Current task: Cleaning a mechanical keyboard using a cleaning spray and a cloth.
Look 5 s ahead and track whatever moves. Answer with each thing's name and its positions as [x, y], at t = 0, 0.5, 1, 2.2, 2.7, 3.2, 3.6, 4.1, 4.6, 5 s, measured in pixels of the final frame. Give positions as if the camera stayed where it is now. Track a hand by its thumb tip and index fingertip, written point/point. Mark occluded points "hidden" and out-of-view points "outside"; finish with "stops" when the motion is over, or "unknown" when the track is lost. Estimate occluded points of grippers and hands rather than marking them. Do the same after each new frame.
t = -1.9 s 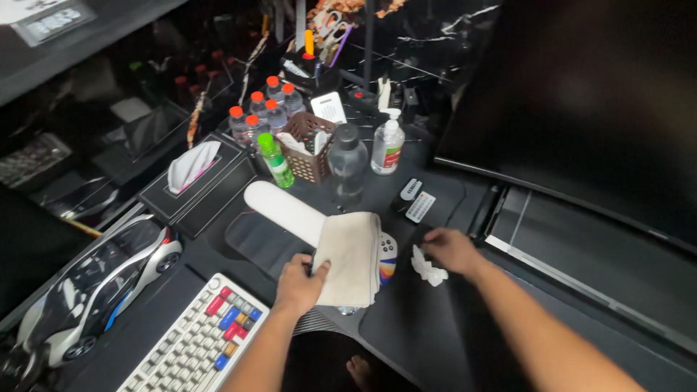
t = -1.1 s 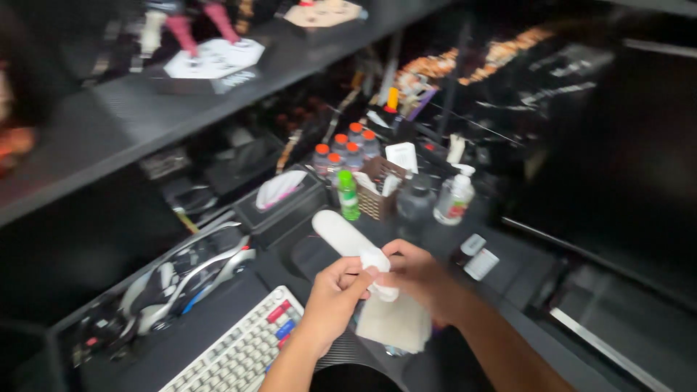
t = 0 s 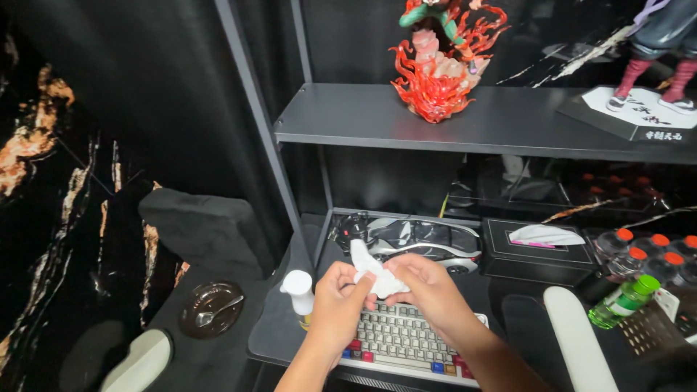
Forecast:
crumpled white tissue: [376, 273] [457, 254] [451, 268] stops
white tissue sheet: [547, 235] [547, 235] [536, 237] [374, 299] [392, 279] [326, 272] [257, 263] [241, 259] [244, 258] [247, 258]
white and clear spray bottle: [300, 297] [300, 297] [300, 297] [300, 297] [314, 296] [278, 297] [223, 333] [206, 342] stops
left hand: [373, 276]/[366, 282] [448, 260]/[440, 257] [469, 220]/[463, 220] [357, 241]/[374, 249] [324, 287]/[292, 266] [237, 254]/[239, 242] [176, 257]/[207, 256] [170, 257]/[199, 261] [159, 258]/[189, 259] [161, 257]/[192, 261]
right hand: [394, 266]/[382, 268] [480, 260]/[487, 238] [560, 236]/[569, 231] [393, 279]/[385, 272] [383, 257]/[383, 260] [321, 256]/[319, 252] [256, 242]/[243, 243] [239, 240]/[226, 243] stops

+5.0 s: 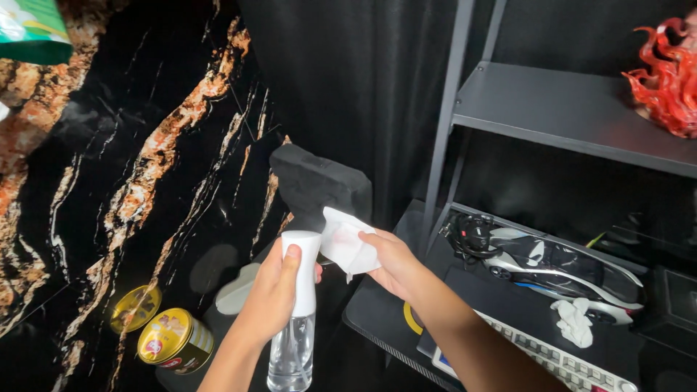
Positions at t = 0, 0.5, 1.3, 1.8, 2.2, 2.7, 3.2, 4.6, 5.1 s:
white tissue sheet: [348, 242] [433, 264] [508, 334] [510, 311] [509, 312] [494, 304] [481, 312] [482, 319] [466, 328]
white and clear spray bottle: [296, 308] [361, 302] [410, 292] [420, 289] stops
left hand: [292, 244]/[315, 250] [382, 279]/[367, 244] [436, 302]/[420, 258] [499, 314]/[494, 291] [462, 317]/[471, 313] [450, 328]/[448, 326] [445, 337]/[441, 337] [443, 345]/[440, 341] [441, 354]/[438, 349]
right hand: [362, 231]/[345, 229] [454, 255]/[436, 254] [523, 321]/[514, 318] [524, 314]/[511, 305] [515, 303]/[505, 300] [489, 297]/[485, 293] [493, 322]/[480, 310] [489, 321]/[478, 314] [483, 340]/[466, 333]

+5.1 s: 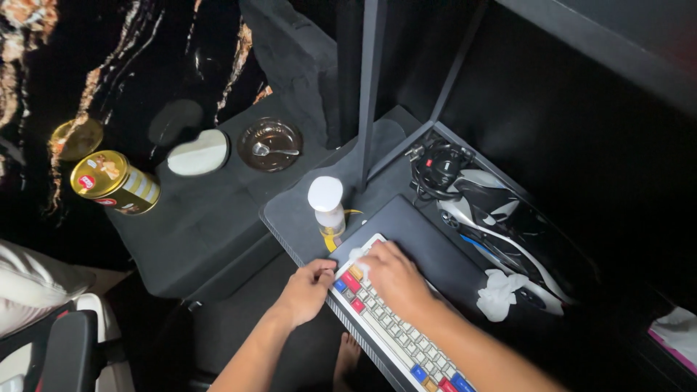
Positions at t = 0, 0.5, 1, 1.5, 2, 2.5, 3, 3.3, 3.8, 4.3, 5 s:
white tissue sheet: [359, 258] [367, 268] [353, 270] [354, 268] [340, 272] [347, 279] [341, 284] [339, 285] [358, 299] [391, 289] [412, 322]
left hand: [330, 274]/[334, 267] [330, 269]/[333, 264] [329, 270]/[333, 263] [327, 271]/[332, 264] [327, 271]/[333, 268] [329, 273]/[332, 267] [322, 270]/[330, 267] [325, 270]/[332, 267] [316, 306]/[343, 281] [331, 302]/[349, 282] [359, 319]/[391, 292]
right hand: [371, 275]/[357, 263] [371, 276]/[364, 264] [364, 280]/[353, 269] [361, 284]/[355, 271] [353, 283]/[343, 272] [358, 284]/[351, 275] [354, 292]/[345, 283] [349, 293]/[340, 284] [366, 311]/[360, 300] [390, 297]/[386, 285] [419, 326]/[412, 315]

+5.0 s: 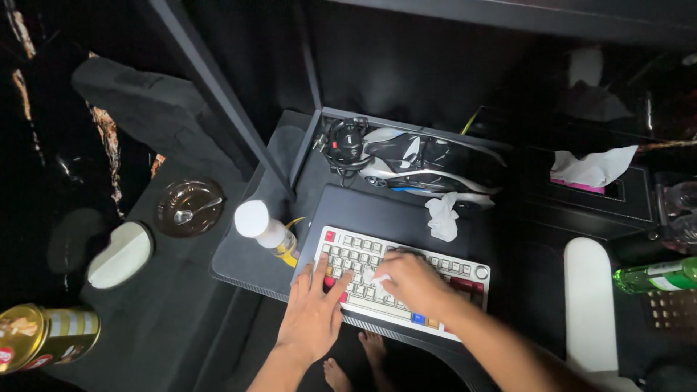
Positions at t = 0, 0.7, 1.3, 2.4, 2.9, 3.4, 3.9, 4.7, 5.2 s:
white tissue sheet: [378, 281] [418, 295] [434, 299] [476, 289] [470, 268] [453, 254] [414, 304] [410, 302] [407, 301]
white mechanical keyboard: [399, 282] [399, 282] [399, 282] [396, 289] [385, 279] [375, 275] [383, 276] stops
left hand: [335, 308]/[348, 269] [367, 316]/[390, 278] [372, 319]/[399, 289] [346, 254]/[316, 245] [297, 251]/[308, 255] [287, 255]/[303, 261] [294, 253]/[308, 264] stops
right hand: [385, 280]/[375, 276] [429, 295]/[417, 290] [441, 297]/[432, 290] [479, 286]/[480, 281] [471, 258]/[472, 252] [459, 246]/[462, 236] [416, 303]/[413, 293] stops

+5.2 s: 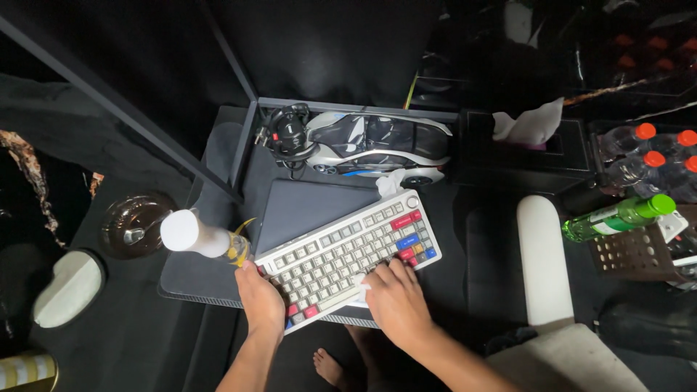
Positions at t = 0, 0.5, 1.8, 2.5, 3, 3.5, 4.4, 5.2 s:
white tissue sheet: [363, 287] [352, 271] [377, 262] [403, 254] [411, 256] [385, 254] [382, 258] [403, 250]
right hand: [369, 289]/[365, 279] [361, 278]/[357, 268] [380, 257]/[379, 246] [405, 250]/[407, 240] [414, 250]/[418, 243] [387, 251]/[389, 241] [386, 263]/[384, 253] [400, 246]/[399, 236]

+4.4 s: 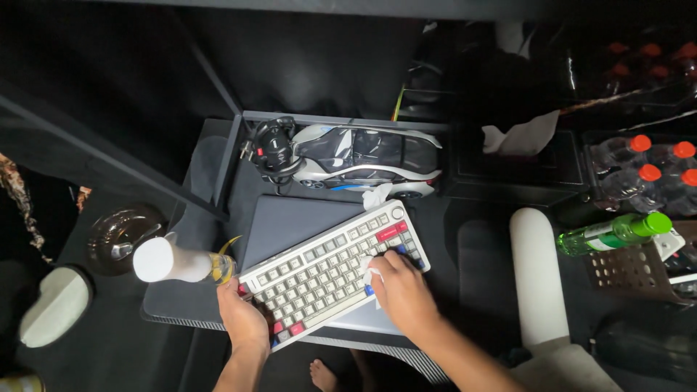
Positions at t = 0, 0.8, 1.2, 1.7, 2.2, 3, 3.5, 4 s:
white tissue sheet: [370, 272] [391, 264] [374, 271] [376, 258] [355, 263] [357, 261] [383, 236] [386, 226]
right hand: [375, 277]/[372, 266] [387, 259]/[387, 249] [378, 271]/[375, 260] [375, 257]/[375, 251] [359, 263]/[355, 254] [358, 260]/[360, 257] [383, 230]/[382, 221] [384, 222]/[385, 216]

